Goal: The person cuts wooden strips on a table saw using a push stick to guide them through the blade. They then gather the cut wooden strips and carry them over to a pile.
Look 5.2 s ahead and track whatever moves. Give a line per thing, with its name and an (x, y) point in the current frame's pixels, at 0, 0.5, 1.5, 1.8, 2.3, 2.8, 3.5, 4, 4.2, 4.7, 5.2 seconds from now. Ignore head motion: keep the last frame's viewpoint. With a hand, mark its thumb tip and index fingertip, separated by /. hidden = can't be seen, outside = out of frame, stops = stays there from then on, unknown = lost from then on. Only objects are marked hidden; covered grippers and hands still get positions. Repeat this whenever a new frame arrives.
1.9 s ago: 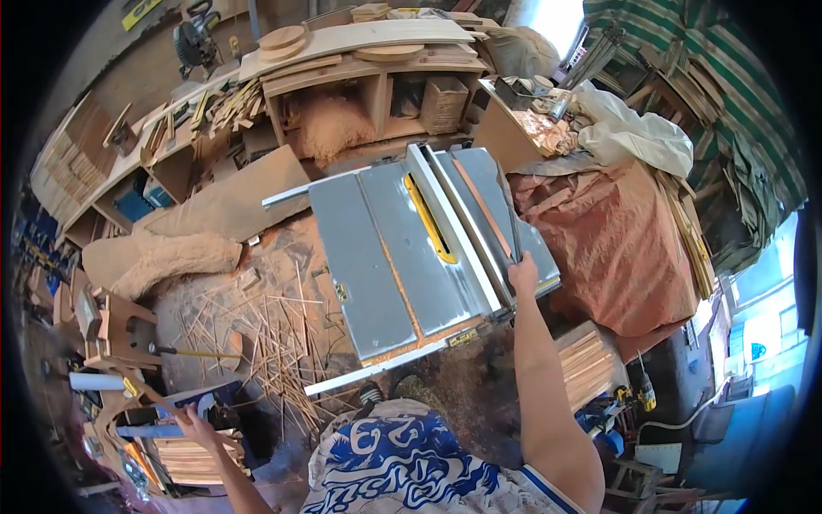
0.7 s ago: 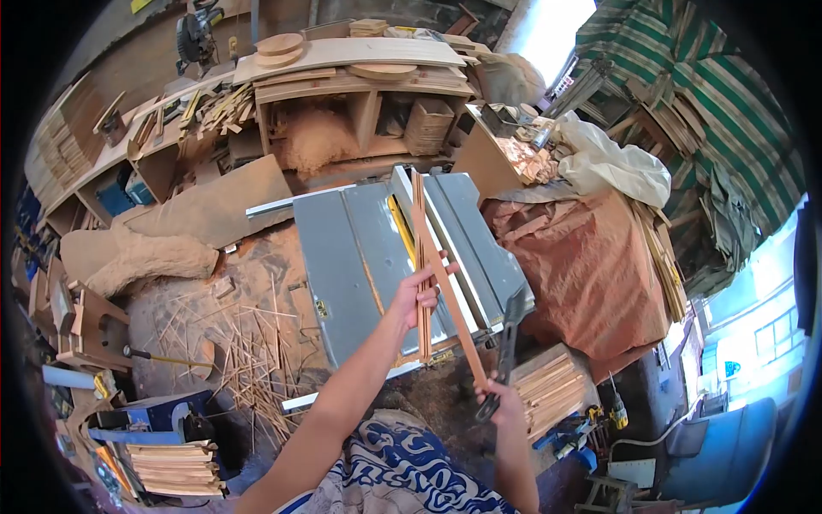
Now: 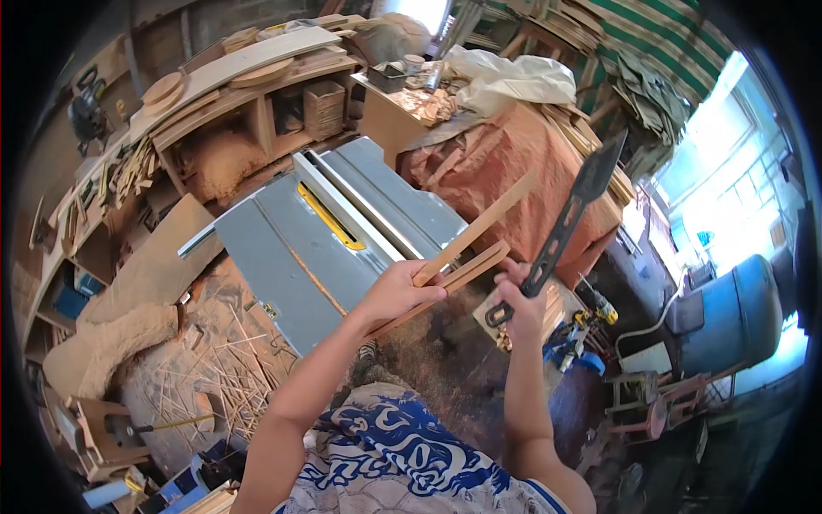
black push stick: (565, 225) (569, 253) (457, 292) (446, 283) (423, 269) (406, 259) (426, 232) (421, 245) (412, 327) (410, 311) (402, 299)
wooden guide stick: (473, 231) (423, 226) (355, 319) (356, 315) (346, 301) (332, 292) (323, 273) (329, 280) (328, 277) (329, 275) (325, 265)
wooden strip: (447, 285) (425, 278) (399, 293) (398, 290) (388, 278) (376, 265) (361, 247) (360, 249) (355, 247) (354, 247) (348, 230)
left hand: (444, 291)/(439, 282) (409, 270)/(400, 263) (347, 336)/(347, 339) (347, 330)/(346, 333) (339, 314)/(338, 324) (327, 299)/(326, 310) (321, 281)/(320, 297) (327, 288)/(325, 299) (323, 287)/(323, 300) (324, 287)/(322, 299) (320, 277)/(318, 288)
right hand: (502, 279)/(521, 271) (500, 281)/(518, 274) (443, 337)/(449, 335) (442, 333)/(448, 329) (431, 321)/(437, 314) (418, 308)/(424, 299) (399, 287)/(432, 277) (423, 301)/(435, 284) (440, 370)/(438, 349) (446, 370)/(434, 341) (435, 361)/(422, 328)

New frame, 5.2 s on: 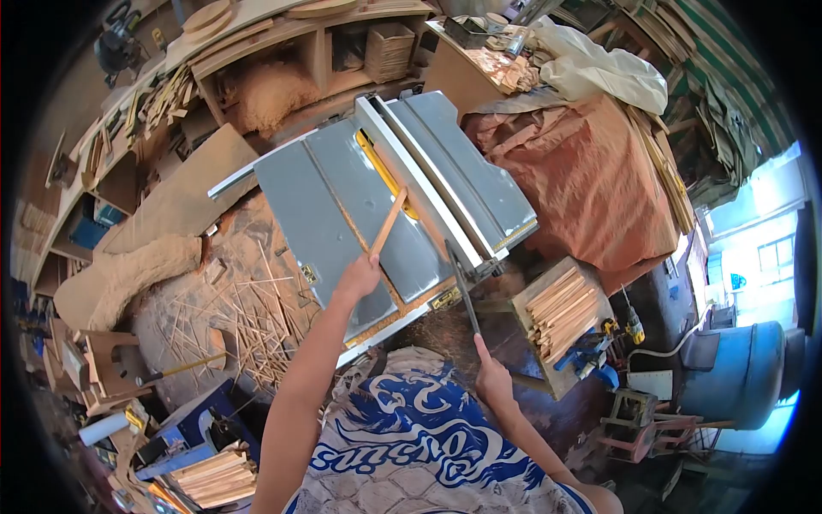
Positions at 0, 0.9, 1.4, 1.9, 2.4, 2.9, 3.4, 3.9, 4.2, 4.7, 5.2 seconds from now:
black push stick: (464, 293) (430, 236) (416, 202) (398, 151) (388, 174) (329, 282) (411, 221) (484, 171) (518, 149) (542, 177) (578, 228)
wooden guide stick: (383, 236) (358, 186) (352, 175) (337, 105) (290, 84) (172, 362) (214, 512) (198, 485) (188, 466) (363, 238) (439, 231)
wooden strip: (417, 203) (382, 148) (373, 129) (361, 89) (302, 113) (212, 360) (228, 499) hidden hidden hidden hidden
wooden strip: hidden hidden (430, 183) (430, 183) (430, 183) hidden hidden hidden (463, 172) (398, 246) (431, 267)
left hand: (375, 251)/(369, 260) (356, 193)/(352, 209) (353, 172)/(352, 190) (351, 106)/(338, 116) (300, 97)/(294, 101) (206, 363)/(205, 365) (216, 505)/(217, 507) (231, 490)/(234, 490) (210, 454)/(215, 454) (393, 236)/(398, 233) (441, 285)/(455, 278)
right hand: (484, 366)/(479, 331) (450, 309)/(446, 267) (439, 275)/(433, 231) (423, 210)/(415, 172) (439, 233)/(423, 194) (403, 320)/(380, 291) (470, 209)/(468, 209) (472, 206)/(480, 192) (509, 209)/(512, 205) (454, 341)/(458, 336) (511, 305)/(524, 304)

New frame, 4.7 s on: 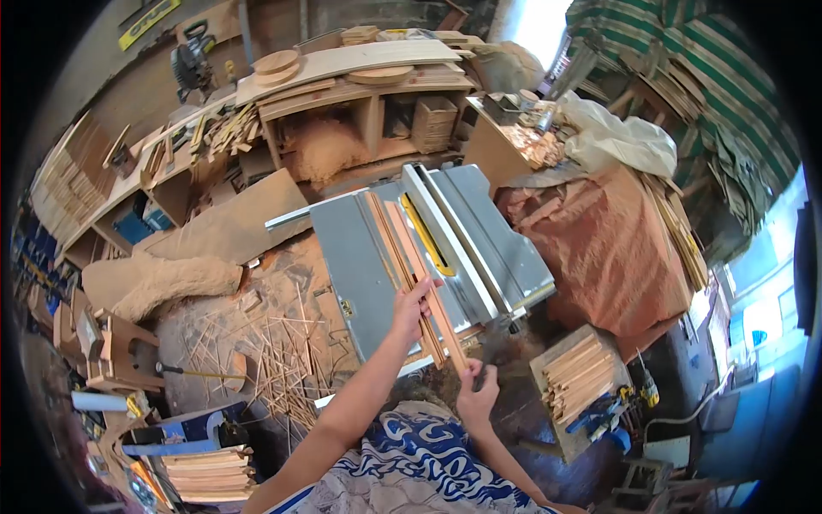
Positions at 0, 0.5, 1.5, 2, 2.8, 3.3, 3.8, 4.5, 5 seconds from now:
black push stick: (549, 236) (570, 270) (535, 342) (522, 331) (506, 323) (494, 308) (487, 301) (515, 274) (531, 281)
wooden guide stick: (401, 272) (459, 266) (414, 352) (433, 343) (433, 334) (426, 320) (422, 311) (414, 290) (420, 296)
wooden strip: (428, 289) (453, 305) (479, 336) (478, 329) (477, 322) (470, 309) (467, 299) (457, 277) (453, 273)
left hand: (425, 273)/(429, 273) (457, 307)/(469, 305) (399, 364)/(396, 363) (422, 356)/(417, 354) (422, 345)/(416, 350) (418, 328)/(412, 340) (415, 319)/(409, 330) (407, 297)/(402, 308) (416, 304)/(410, 319)
right hand: (466, 367)/(470, 364) (514, 333)/(526, 334) (509, 390)/(514, 391) (503, 381)/(510, 381) (505, 373)/(512, 368) (497, 359)/(504, 354) (494, 350)/(500, 344) (482, 327)/(505, 320) (477, 316)/(507, 323)

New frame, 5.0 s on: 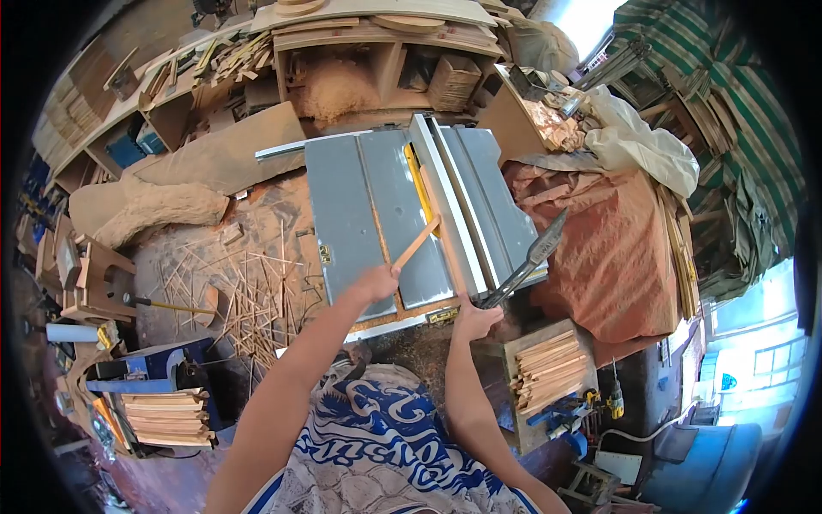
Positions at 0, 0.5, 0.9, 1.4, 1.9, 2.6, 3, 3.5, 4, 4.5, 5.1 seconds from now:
black push stick: (528, 263) (471, 334) (468, 329) (464, 311) (457, 282) (447, 238) (442, 217) (446, 164) (453, 241) (470, 362) (432, 363)
wooden guide stick: (406, 254) (406, 257) (406, 256) (403, 244) (400, 224) (392, 193) (389, 186) (393, 107) (363, 56) (212, 174) (194, 381)
wooden strip: (446, 236) (446, 238) (448, 240) (443, 224) (435, 196) (426, 156) (424, 143) (428, 107) (363, 82) (235, 236) (242, 417)
left hand: (400, 263)/(390, 278) (398, 265)/(391, 277) (398, 265)/(390, 277) (394, 253)/(384, 261) (392, 231)/(383, 241) (392, 195)/(384, 210) (391, 180)/(382, 188) (407, 107)/(395, 114) (368, 72)/(356, 69) (229, 193)/(225, 192) (229, 400)/(227, 402)
right hand: (463, 288)/(494, 302) (474, 396)/(483, 374) (471, 404)/(476, 372) (468, 387)/(470, 353) (459, 362)/(463, 321) (443, 316)/(450, 275) (438, 285)/(447, 246) (455, 213)/(456, 180) (492, 296)/(479, 262) (501, 371)/(485, 360) (482, 368)/(462, 355)

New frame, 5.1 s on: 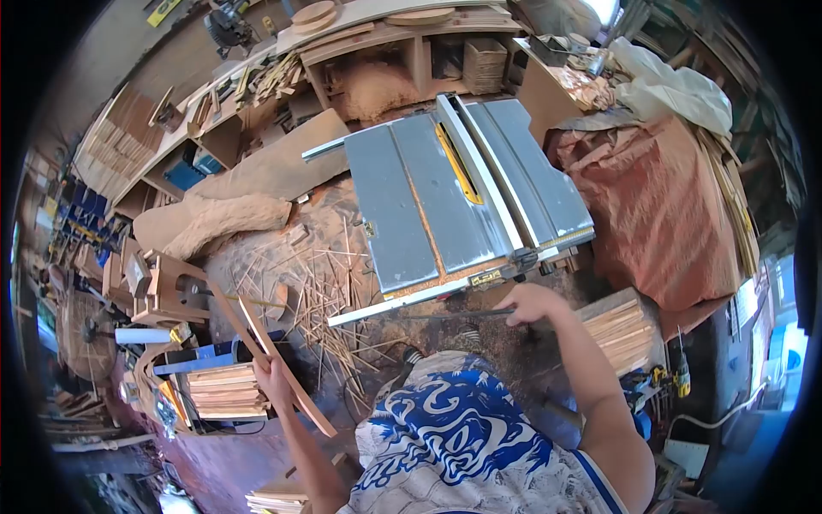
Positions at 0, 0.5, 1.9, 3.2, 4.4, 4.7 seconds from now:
black push stick: (462, 315) (491, 248) (456, 256) (426, 224) stops
wooden guide stick: (244, 337) (285, 322) (285, 366) (400, 277) (445, 216) (445, 216)
wooden strip: (285, 370) (333, 351) (362, 382) (453, 242) (371, 301) (254, 380)
left hand: (274, 354)/(272, 356) (320, 333)/(319, 340) (346, 369)/(345, 374) (413, 263)/(422, 263) (390, 364)/(386, 364) (310, 417)/(314, 413)
right hand: (515, 320)/(494, 307) (506, 284)/(504, 264) (518, 283)/(508, 263) (478, 273)/(467, 254) (442, 315)/(423, 302) (297, 376)/(282, 368)

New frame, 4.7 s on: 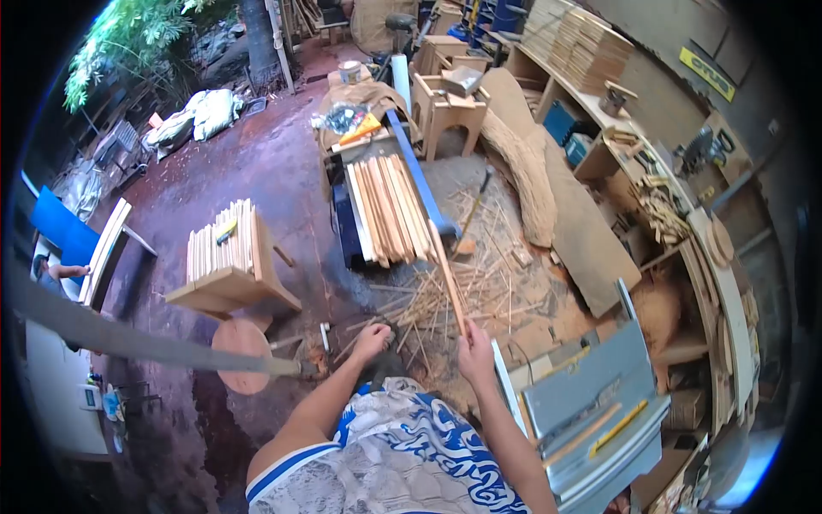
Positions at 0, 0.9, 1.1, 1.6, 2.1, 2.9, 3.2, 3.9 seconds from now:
wooden strip: (448, 280) (393, 180) hidden hidden hidden hidden hidden hidden
bundle of wooden strips: (388, 208) (382, 198) (384, 202) (387, 209) (383, 209) (377, 205) (371, 208) (370, 233)
left hand: (389, 325)/(391, 326) (360, 203)/(354, 211) (362, 208)/(358, 214) (364, 208)/(359, 213) (365, 207)/(360, 210) (355, 203)/(367, 208) (359, 211)/(360, 214) (352, 239)/(362, 252)
right hand: (463, 335)/(468, 317) (388, 201)/(411, 198) (385, 204)/(409, 196) (434, 238)/(431, 243) (417, 244)/(411, 247) (395, 205)/(417, 210) (377, 211)/(398, 217) (372, 239)/(382, 239)

